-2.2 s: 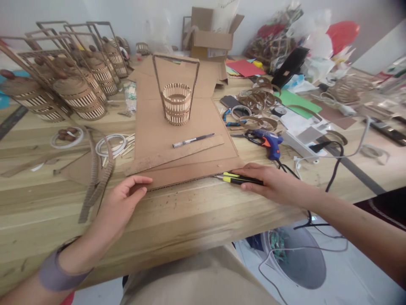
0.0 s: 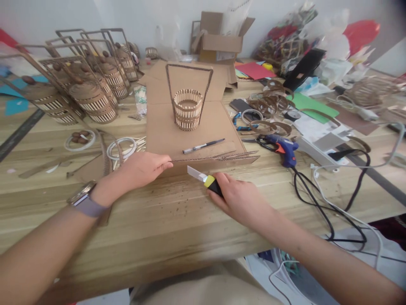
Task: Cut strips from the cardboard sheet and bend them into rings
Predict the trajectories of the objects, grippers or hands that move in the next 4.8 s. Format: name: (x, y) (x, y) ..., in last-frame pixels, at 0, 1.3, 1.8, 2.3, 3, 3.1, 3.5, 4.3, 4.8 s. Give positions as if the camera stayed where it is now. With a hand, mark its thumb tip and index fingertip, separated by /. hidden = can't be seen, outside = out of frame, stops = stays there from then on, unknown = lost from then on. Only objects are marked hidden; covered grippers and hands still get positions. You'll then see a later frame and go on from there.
yellow and black utility knife: (216, 186) (213, 185) (217, 185) (216, 184) (220, 184) (220, 184) (235, 183) (280, 176) (222, 189)
right hand: (209, 189)/(214, 183) (207, 188)/(214, 184) (211, 188)/(217, 184) (210, 188)/(218, 185) (215, 188)/(222, 184) (216, 188)/(223, 184) (228, 185)/(236, 183) (267, 178)/(278, 180) (216, 193)/(223, 189)

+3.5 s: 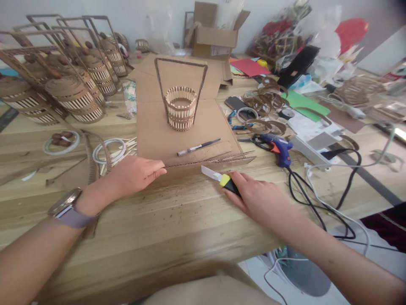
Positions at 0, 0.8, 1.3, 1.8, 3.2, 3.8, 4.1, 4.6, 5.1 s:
yellow and black utility knife: (231, 186) (276, 177) (217, 192) (209, 190) (214, 188) (228, 187) (236, 186) (271, 184) (226, 189)
tapered cardboard sheet piece: (195, 167) (194, 169) (195, 170) (195, 170) (195, 170) (194, 168) (195, 169) (195, 173) (190, 189)
left hand: (165, 169)/(151, 178) (164, 170)/(151, 179) (163, 170)/(151, 179) (164, 170)/(152, 179) (164, 171)/(153, 180) (165, 172)/(153, 180) (165, 172)/(153, 181) (165, 180)/(157, 184) (149, 230)/(159, 216)
right hand: (223, 188)/(232, 185) (263, 179)/(273, 181) (212, 196)/(219, 192) (205, 195)/(209, 188) (211, 193)/(216, 189) (224, 191)/(229, 188) (231, 189)/(236, 186) (261, 185)/(265, 184) (220, 192)/(210, 183)

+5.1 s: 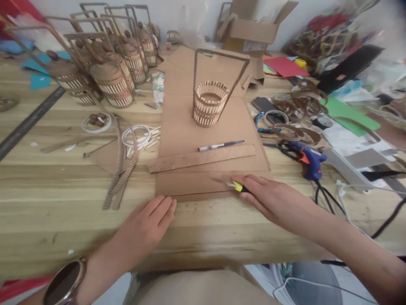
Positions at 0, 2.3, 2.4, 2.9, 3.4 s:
yellow and black utility knife: (246, 191) (285, 192) (274, 187) (244, 193) (242, 192)
left hand: (165, 214)/(175, 203) (170, 212)/(173, 210) (176, 206)/(177, 202) (176, 204)/(190, 197) (192, 218)/(194, 202)
right hand: (239, 192)/(228, 182) (274, 191)/(272, 192) (263, 192)/(257, 185) (239, 198)/(236, 198) (232, 197)/(231, 199)

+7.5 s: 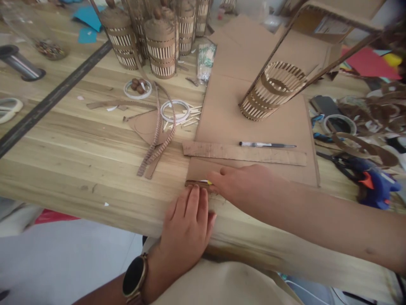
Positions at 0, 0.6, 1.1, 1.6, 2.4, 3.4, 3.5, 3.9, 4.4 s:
yellow and black utility knife: (219, 185) (247, 190) (273, 200) (287, 213) (336, 271) (292, 237) (290, 228) (275, 230) (250, 225)
tapered cardboard sheet piece: (238, 171) (238, 174) (245, 179) (258, 181) (255, 179) (270, 186) stops
left hand: (210, 208)/(204, 190) (209, 204)/(204, 189) (190, 186)/(189, 171) (206, 181)/(198, 166) (196, 178)/(198, 167) (215, 191)/(231, 187) (217, 190)/(231, 186) (211, 169)/(232, 184) (221, 169)/(235, 183)
right hand: (232, 185)/(223, 190) (268, 195)/(243, 195) (266, 201)/(259, 194) (283, 204)/(268, 202) (297, 229)/(299, 249) (265, 221)/(270, 213) (267, 214)/(266, 205) (258, 220)/(259, 210) (237, 215)/(242, 215)

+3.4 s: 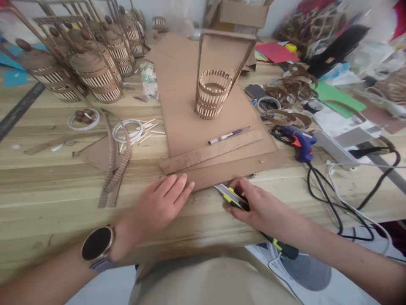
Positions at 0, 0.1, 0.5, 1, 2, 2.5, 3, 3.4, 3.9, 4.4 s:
yellow and black utility knife: (247, 209) (246, 202) (236, 209) (216, 212) (202, 224) (205, 221) stops
tapered cardboard sheet piece: (225, 172) (227, 169) (228, 170) (228, 171) (229, 168) (225, 161) (228, 166) (230, 166) (219, 170) (218, 180)
wide cardboard ruler strip: (213, 152) (213, 152) (213, 152) (213, 152) (213, 152) (213, 152) (213, 152) (213, 152) (212, 150) (203, 152)
thin cardboard strip: hidden hidden hidden hidden hidden (203, 182) (210, 170) (112, 140) (122, 118) (122, 118)
left hand: (177, 195)/(193, 185) (180, 193)/(194, 184) (173, 175)/(196, 182) (183, 172)/(198, 180) (194, 189)/(202, 176) (193, 172)/(209, 174) (185, 181)/(185, 186) (103, 135)/(112, 129) (173, 161)/(175, 152) (166, 163)/(173, 154)
right hand: (228, 204)/(231, 196) (230, 198)/(228, 190) (224, 206)/(224, 196) (207, 209)/(210, 207) (188, 233)/(189, 219) (231, 180)/(225, 176) (248, 173)/(239, 156) (235, 173)/(224, 163) (225, 173)/(209, 166) (243, 153)/(237, 142)

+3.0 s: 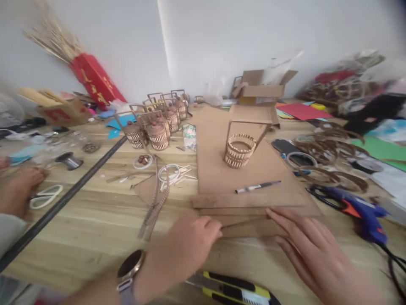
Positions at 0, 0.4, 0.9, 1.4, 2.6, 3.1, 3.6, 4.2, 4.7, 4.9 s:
tapered cardboard sheet piece: (257, 224) (261, 223) (248, 226) (248, 238) stops
wide cardboard ruler strip: (247, 201) (247, 201) (240, 200) (232, 200) (244, 225) stops
thin cardboard strip: (238, 224) (157, 179) (167, 163) stops
left hand: (212, 231)/(211, 236) (155, 177)/(161, 172) (202, 207)/(204, 198) (195, 207)/(201, 199) (197, 223)/(211, 228) (198, 222)/(211, 228) (197, 225)/(208, 224) (197, 223)/(209, 231) stops
right hand: (279, 239)/(267, 216) (267, 234)/(253, 218) (254, 232)/(237, 219) (275, 211)/(267, 197) (311, 237)/(291, 223) (316, 239)/(292, 223) (316, 237)/(294, 223) (319, 237)/(293, 222) (321, 238)/(294, 222) (324, 239)/(295, 222)

